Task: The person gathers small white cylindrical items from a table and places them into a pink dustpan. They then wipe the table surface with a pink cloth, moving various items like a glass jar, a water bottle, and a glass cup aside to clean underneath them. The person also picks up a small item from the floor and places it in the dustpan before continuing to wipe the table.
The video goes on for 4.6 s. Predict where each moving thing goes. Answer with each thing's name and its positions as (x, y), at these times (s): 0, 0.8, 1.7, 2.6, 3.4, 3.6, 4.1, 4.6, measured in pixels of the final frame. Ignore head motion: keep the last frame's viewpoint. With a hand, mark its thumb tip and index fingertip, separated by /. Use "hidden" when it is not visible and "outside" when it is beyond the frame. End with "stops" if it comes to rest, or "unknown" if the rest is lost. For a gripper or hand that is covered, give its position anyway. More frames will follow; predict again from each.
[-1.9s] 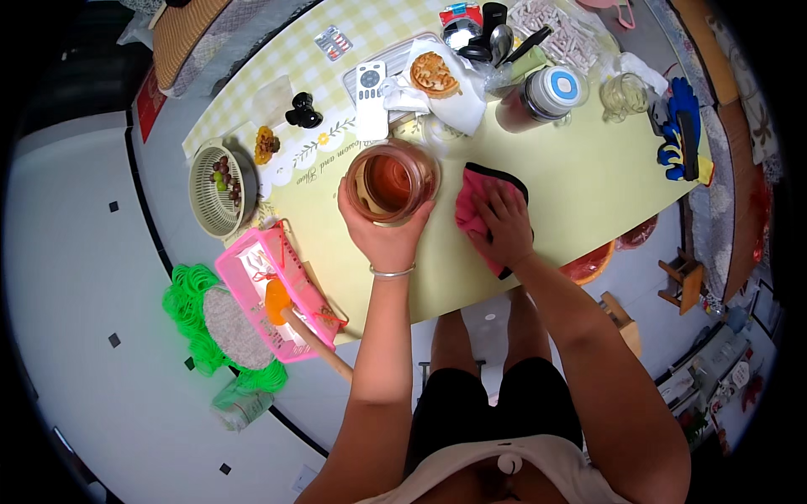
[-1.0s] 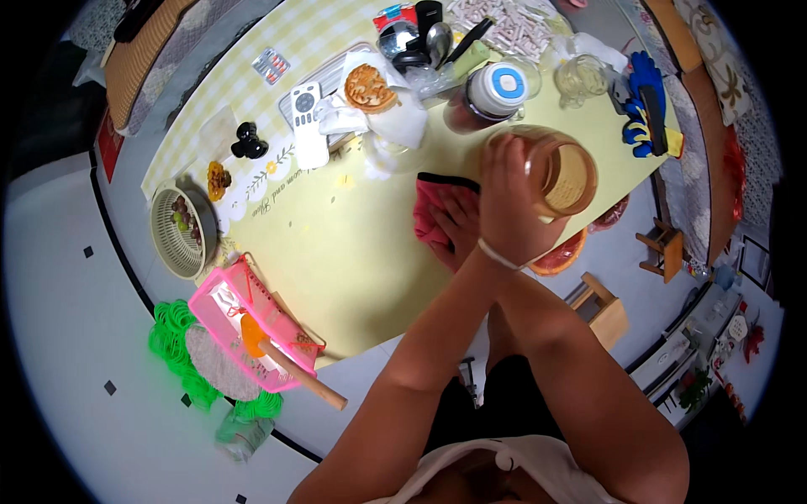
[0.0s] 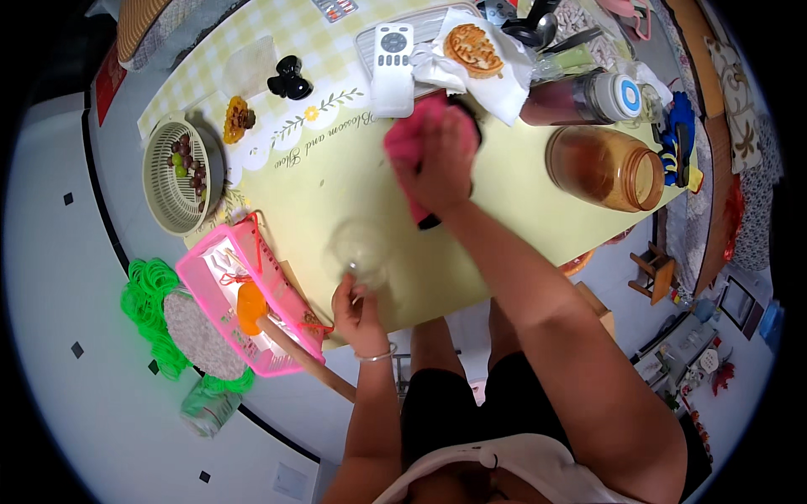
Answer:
pink cloth with black trim: (429, 149) (291, 169) (411, 225) (338, 281) (623, 286) (613, 302) (618, 305) (578, 329)
clear round plastic lid: (359, 252) (358, 332) (296, 172) (344, 120) stops
left hand: (368, 295)/(348, 275) (377, 360)/(361, 339) (288, 205)/(274, 188) (414, 411)/(410, 401) (398, 427)/(397, 421) (396, 439)/(397, 435) (401, 427)/(396, 420) (366, 445)/(368, 445)
right hand: (398, 165)/(425, 124) (273, 201)/(257, 163) (397, 245)/(390, 211) (347, 300)/(325, 296) (624, 262)/(625, 257) (607, 286)/(607, 285) (613, 301)/(614, 295) (559, 348)/(552, 332)

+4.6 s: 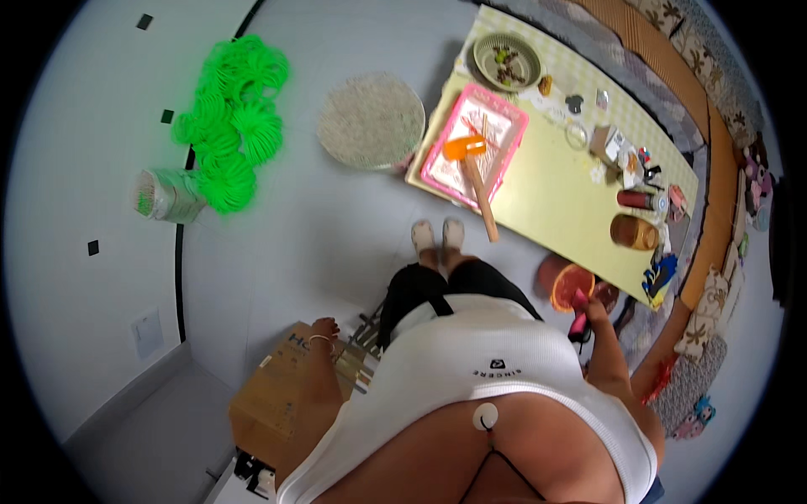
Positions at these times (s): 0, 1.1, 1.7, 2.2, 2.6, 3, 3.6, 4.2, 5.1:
pink cloth with black trim: (580, 318) (462, 383) (404, 352) (386, 340) (423, 309) (556, 197) (571, 189) stops
small wooden chair: (523, 376) (523, 376) (523, 376) (523, 376) (523, 376) (523, 376) (523, 376) (507, 375) (600, 362)
left hand: (334, 330)/(335, 333) (230, 251)/(230, 251) (242, 204)/(243, 205) (245, 163)/(245, 165) (276, 138)/(278, 135) (371, 204)/(378, 196) (528, 258)/(533, 249) (538, 291)/(532, 282) (568, 319)/(566, 313)
right hand: (579, 307)/(576, 300) (473, 372)/(479, 372) (416, 346)/(420, 346) (397, 333)/(405, 335) (436, 323)/(442, 320) (561, 235)/(580, 248) (493, 385)/(486, 378) (502, 395)/(497, 389) (597, 391)/(593, 391)

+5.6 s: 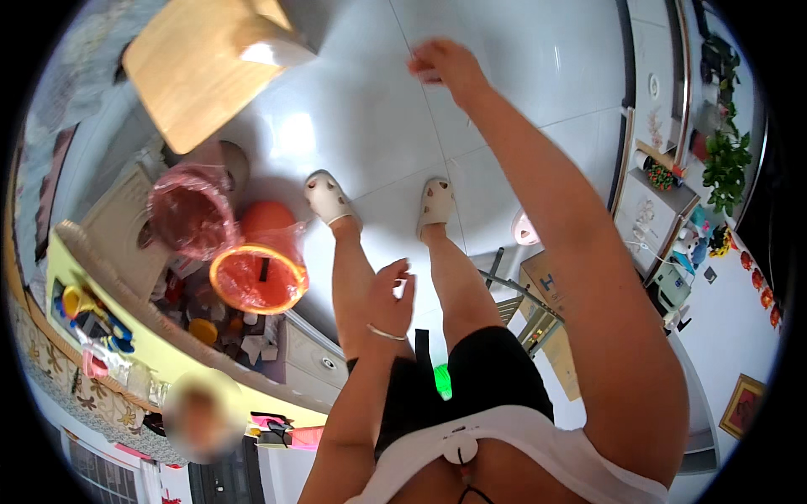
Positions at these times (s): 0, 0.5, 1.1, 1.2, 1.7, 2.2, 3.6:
small white cylindrical item: hidden (451, 164) (446, 171) (445, 172) (439, 181) (265, 210) hidden
left hand: (409, 279)/(404, 264) (452, 267)/(448, 253) (457, 270)/(454, 255) (455, 268)/(452, 253) (428, 264)/(423, 255) (215, 352)/(201, 365) (207, 344)/(200, 358)
right hand: (420, 56)/(416, 63) (457, 161)/(456, 166) (467, 128)/(469, 131) (459, 137)/(460, 140) (440, 173)/(442, 172) (261, 210)/(263, 203) (124, 386)/(124, 381)

